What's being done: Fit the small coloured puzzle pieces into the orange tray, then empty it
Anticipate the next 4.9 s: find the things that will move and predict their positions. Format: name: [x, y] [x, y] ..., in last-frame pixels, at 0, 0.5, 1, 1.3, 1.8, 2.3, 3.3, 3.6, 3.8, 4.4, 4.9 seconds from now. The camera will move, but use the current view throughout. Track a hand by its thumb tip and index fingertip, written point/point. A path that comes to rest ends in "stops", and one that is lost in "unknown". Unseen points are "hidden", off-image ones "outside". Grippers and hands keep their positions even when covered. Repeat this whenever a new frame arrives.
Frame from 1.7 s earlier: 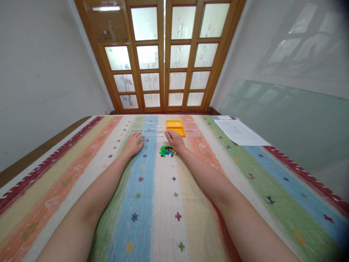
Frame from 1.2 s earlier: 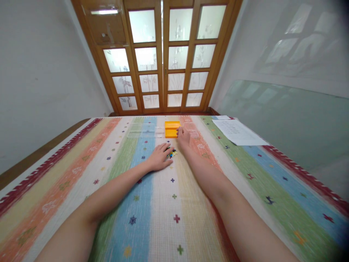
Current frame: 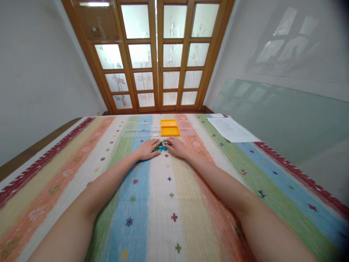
pile of small coloured puzzle pieces: [161, 147] [161, 146] [159, 146] [155, 147] [156, 145] [159, 145] [164, 146] [164, 146] [163, 147] [157, 145] [152, 146]
left hand: [160, 153]/[162, 143] [156, 149]/[159, 143] [151, 147]/[154, 143] [148, 145]/[153, 143] [153, 146]/[154, 143] [154, 148]/[158, 143] [162, 157]/[168, 153] [161, 156]/[166, 149] [159, 153]/[165, 147] [148, 144]/[152, 142] [146, 143]/[149, 143]
right hand: [165, 146]/[164, 143] [164, 151]/[164, 142] [167, 149]/[167, 143] [160, 153]/[157, 144] [159, 149]/[157, 143] [164, 148]/[164, 143] [170, 141]/[167, 140] [169, 148]/[170, 145] [167, 150]/[168, 146] [163, 147]/[162, 144] [157, 157]/[152, 150]

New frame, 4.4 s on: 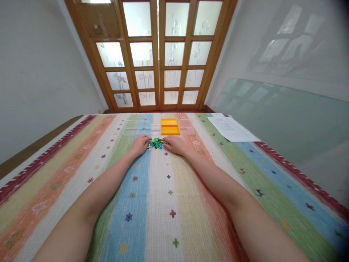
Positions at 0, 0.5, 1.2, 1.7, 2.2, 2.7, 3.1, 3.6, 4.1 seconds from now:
small dark puzzle piece: hidden hidden hidden [147, 142] [143, 138] [135, 133] [129, 131] hidden hidden
left hand: [148, 142]/[153, 141] [147, 142]/[149, 142] [142, 146]/[148, 143] [147, 145]/[149, 144] [145, 142]/[146, 142] [137, 134]/[138, 133] [130, 131]/[131, 130] [127, 131]/[128, 131] [132, 134]/[132, 129]
right hand: [163, 146]/[162, 142] [157, 155]/[152, 148] [162, 143]/[162, 145] stops

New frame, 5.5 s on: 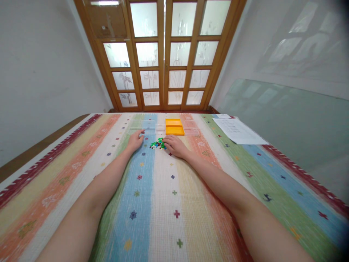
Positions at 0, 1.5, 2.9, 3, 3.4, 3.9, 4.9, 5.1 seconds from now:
left hand: [143, 136]/[145, 131] [155, 143]/[158, 143] [151, 141]/[155, 141] stops
right hand: [165, 145]/[161, 143] [164, 149]/[164, 148] [160, 151]/[157, 150] [160, 151]/[157, 149] [162, 146]/[160, 146] [169, 139]/[165, 135] [192, 130]/[190, 127] [186, 132]/[183, 129]

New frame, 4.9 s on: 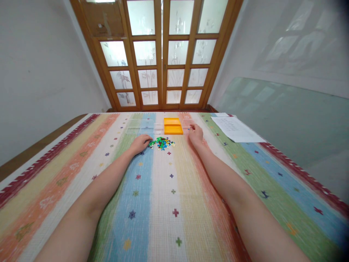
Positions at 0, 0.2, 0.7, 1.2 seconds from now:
right hand: [191, 129]/[189, 126] [185, 131]/[182, 128] [180, 133]/[177, 131] [179, 133]/[176, 132]

